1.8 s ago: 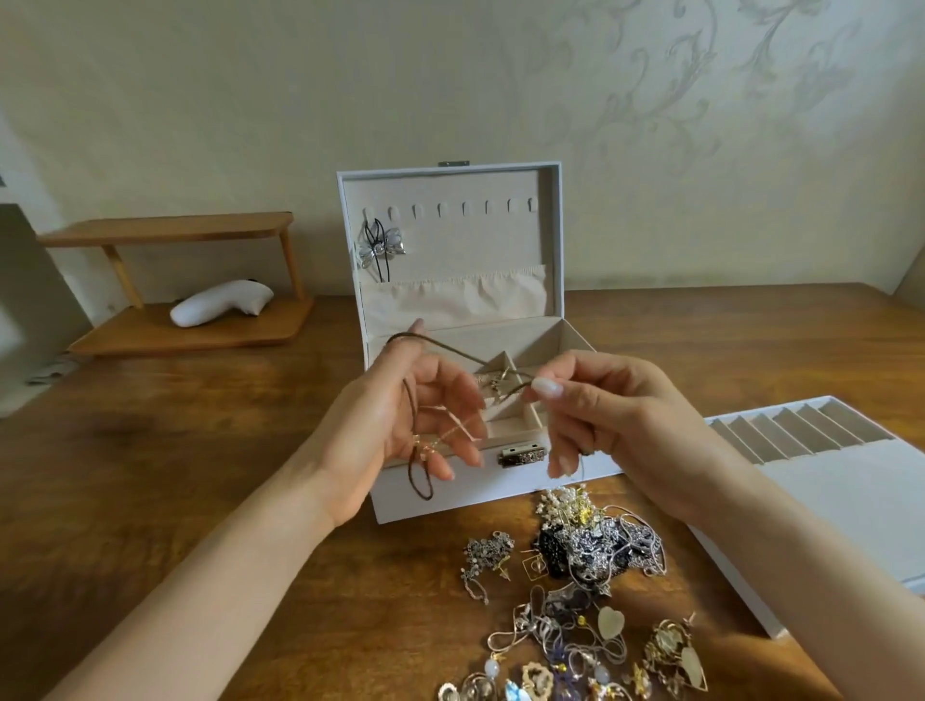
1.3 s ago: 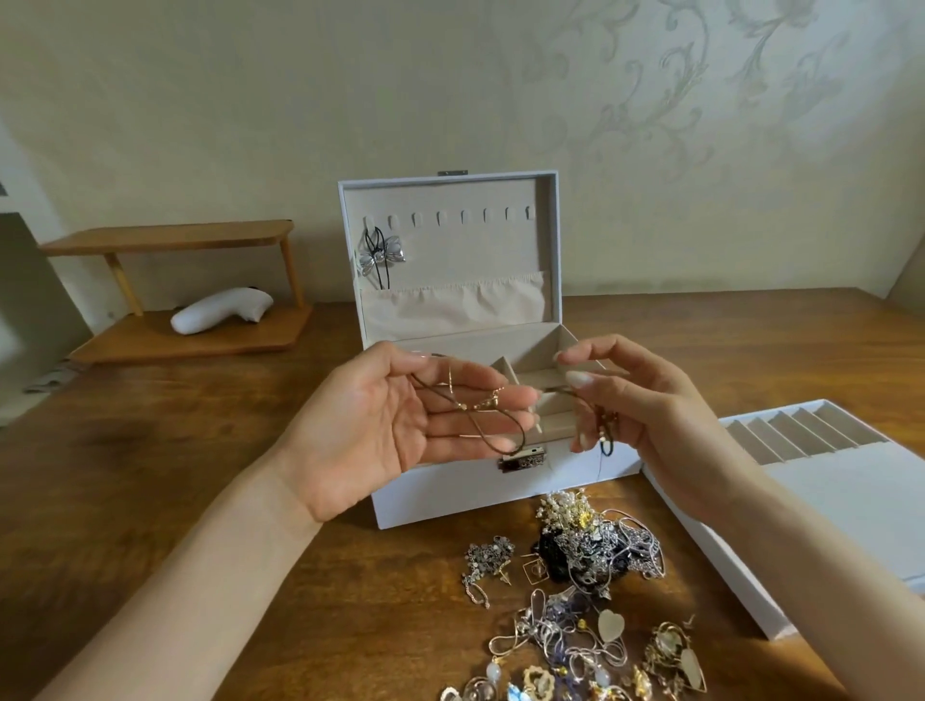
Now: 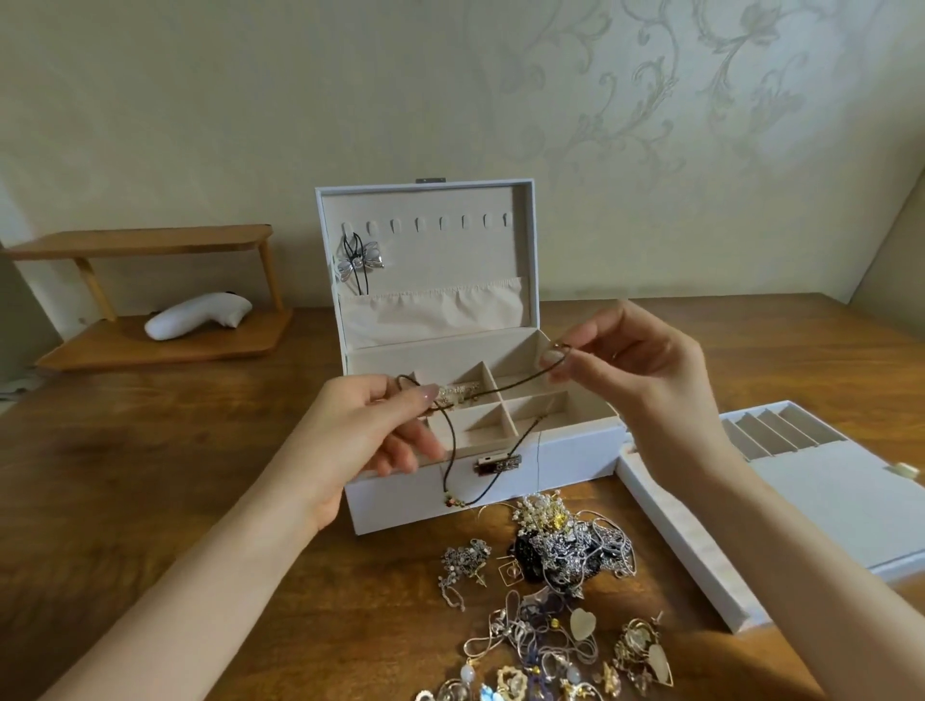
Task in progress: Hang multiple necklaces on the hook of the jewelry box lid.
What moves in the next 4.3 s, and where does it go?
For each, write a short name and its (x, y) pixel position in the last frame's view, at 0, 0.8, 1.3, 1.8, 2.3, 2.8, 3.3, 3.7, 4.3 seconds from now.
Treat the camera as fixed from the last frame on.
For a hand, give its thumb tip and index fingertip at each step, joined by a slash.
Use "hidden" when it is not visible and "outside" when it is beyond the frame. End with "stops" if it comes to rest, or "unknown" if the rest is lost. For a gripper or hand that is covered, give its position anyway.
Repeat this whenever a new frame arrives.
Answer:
brown cord necklace with gold pendant: (470, 426) (453, 420) (475, 402) (503, 308) (506, 363) (505, 269) (479, 306) (448, 312) (431, 325)
left hand: (436, 390)/(435, 410) (456, 371)/(475, 377) (475, 293)/(485, 291) (476, 400)/(476, 422) (540, 393)/(518, 367) (504, 402)/(519, 438) (473, 221)/(462, 201) (434, 168)/(436, 181) (408, 198)/(401, 216)
right hand: (549, 364)/(564, 352) (477, 311)/(490, 308) (455, 269)/(456, 256) (526, 73)/(525, 58) (483, 152)/(477, 122) (551, 10)/outside (460, 131)/(449, 106) (448, 183)/(441, 178) (414, 210)/(424, 220)

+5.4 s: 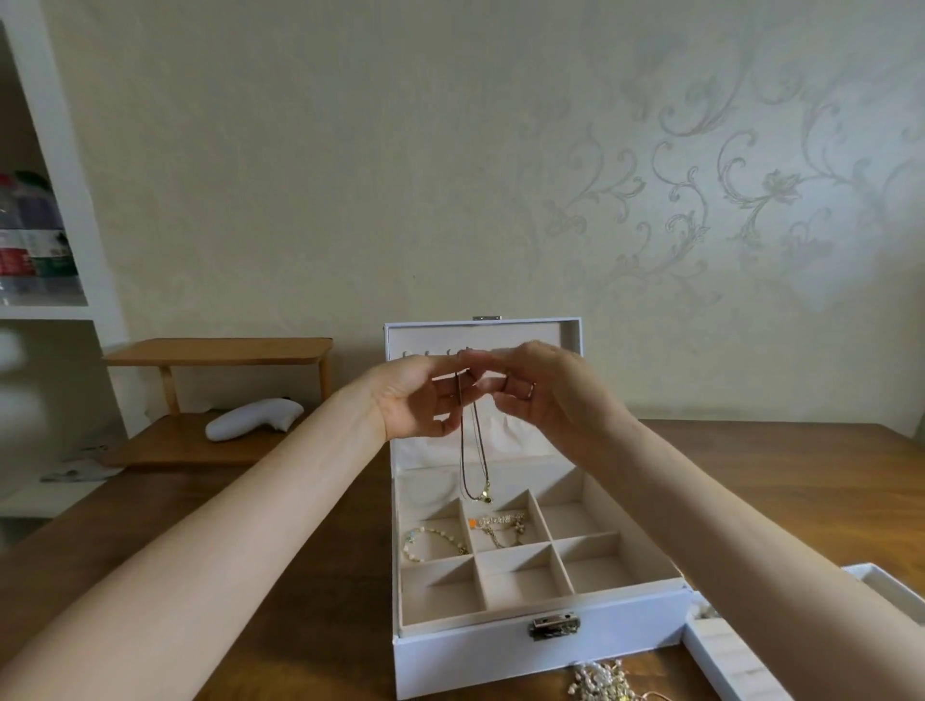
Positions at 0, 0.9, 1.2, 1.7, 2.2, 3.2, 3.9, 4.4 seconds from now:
brown cord necklace with gold pendant: (473, 434) (457, 413) (461, 409) (451, 423) (449, 415) (444, 395) (441, 401) (440, 405)
left hand: (479, 366)/(483, 367) (461, 357)/(469, 351) (461, 344)/(469, 341) (462, 371)/(468, 367) (440, 359)/(435, 369) (411, 335)/(404, 342) (411, 350)/(418, 344) (420, 352)/(421, 351)
right hand: (495, 360)/(487, 362) (489, 449)/(487, 453) (482, 464)/(482, 467) (457, 383)/(461, 359) (459, 374)/(459, 374) (455, 344)/(452, 345) (455, 358)/(454, 364) (451, 361)/(450, 372)

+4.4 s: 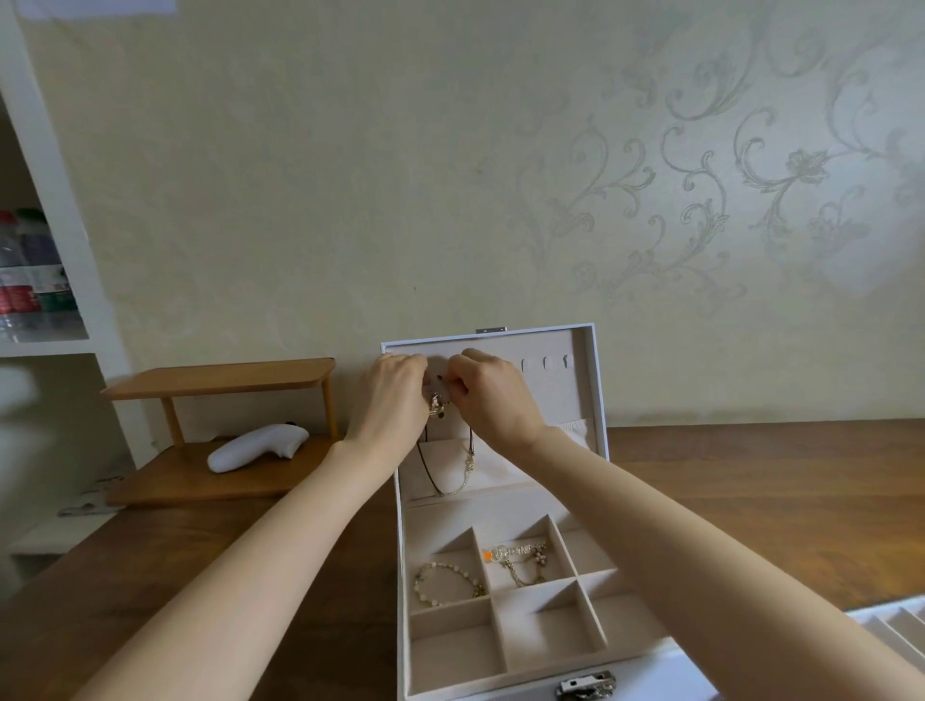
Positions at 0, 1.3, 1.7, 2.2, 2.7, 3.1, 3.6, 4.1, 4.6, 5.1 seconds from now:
brown cord necklace with gold pendant: (445, 426) (467, 410) (462, 408) (463, 417) (467, 406) (466, 403) (476, 428) (463, 423) (466, 427) (470, 418)
left hand: (420, 371)/(422, 369) (434, 364)/(439, 363) (418, 364)/(428, 353) (426, 368)/(435, 365) (430, 353)/(432, 365) (442, 361)/(443, 365) (463, 390)/(464, 389) (444, 363)/(443, 370) (430, 366)/(432, 366) (433, 367)/(435, 376)
right hand: (455, 379)/(454, 390) (497, 372)/(490, 374) (476, 362)/(462, 358) (483, 378)/(472, 383) (488, 366)/(481, 370) (476, 371)/(481, 370) (485, 383)/(486, 376) (465, 379)/(463, 377) (481, 381)/(468, 378) (482, 376)/(474, 375)

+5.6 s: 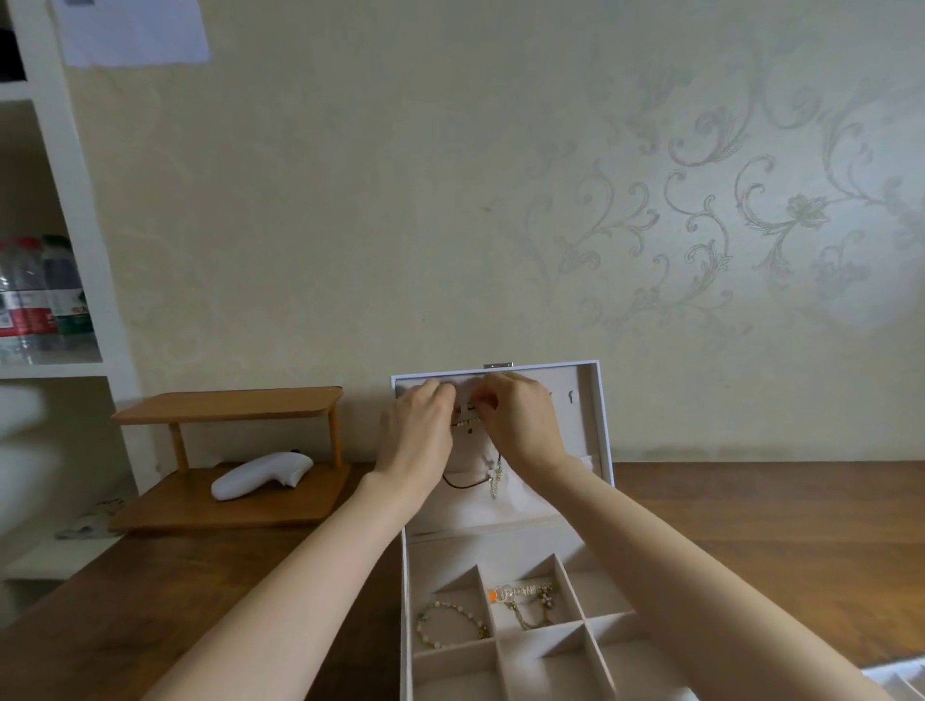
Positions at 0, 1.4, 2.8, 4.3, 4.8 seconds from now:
left hand: (428, 412)/(445, 408) (453, 470)/(452, 491) (453, 506)/(460, 535) (480, 452)/(483, 463) (458, 447)/(463, 469)
right hand: (493, 404)/(483, 407) (477, 489)/(478, 484) (487, 493)/(497, 491) (478, 481)/(479, 490) (489, 443)/(488, 451)

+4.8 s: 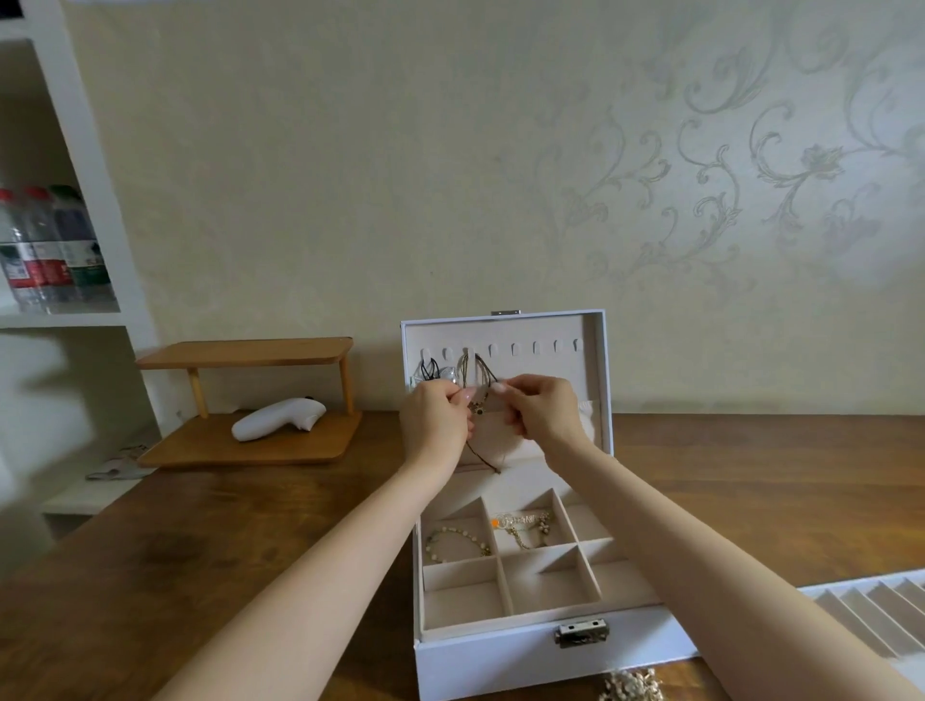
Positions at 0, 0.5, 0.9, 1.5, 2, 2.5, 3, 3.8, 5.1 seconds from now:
left hand: (467, 387)/(472, 408) (458, 390)/(453, 412) (456, 392)/(454, 416) (459, 404)/(457, 427) (477, 412)/(490, 409) (488, 349)/(464, 316) stops
right hand: (497, 384)/(496, 392) (498, 392)/(498, 407) (504, 395)/(504, 408) (503, 399)/(502, 412) (481, 401)/(484, 435) (479, 406)/(475, 429) (483, 422)/(480, 422) (501, 491)/(501, 490) (496, 476)/(503, 485)

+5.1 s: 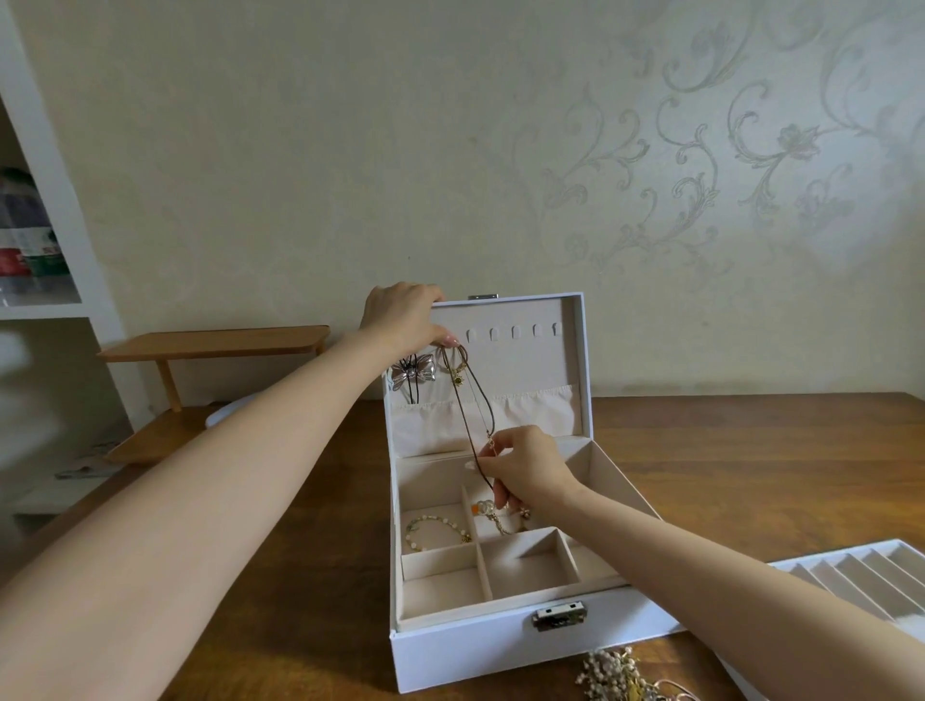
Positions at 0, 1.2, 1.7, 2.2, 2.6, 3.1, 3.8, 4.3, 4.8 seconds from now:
brown cord necklace with gold pendant: (465, 393) (462, 395) (455, 393) (461, 383) (463, 366) (455, 371) (451, 371) (450, 363) (450, 363)
left hand: (460, 334)/(439, 304) (458, 332)/(440, 301) (459, 334)/(439, 299) (429, 381)/(438, 381) (456, 421)/(454, 414) (439, 420)/(454, 412) (456, 419)/(462, 401) (447, 413)/(464, 377) (544, 601)/(533, 566)
right hand: (475, 464)/(482, 472) (476, 383)/(461, 355) (459, 382)/(450, 372) (477, 430)/(480, 431) (514, 369)/(505, 368) (477, 399)/(476, 383) (483, 432)/(472, 414) (507, 399)/(484, 376) (598, 599)/(607, 606)

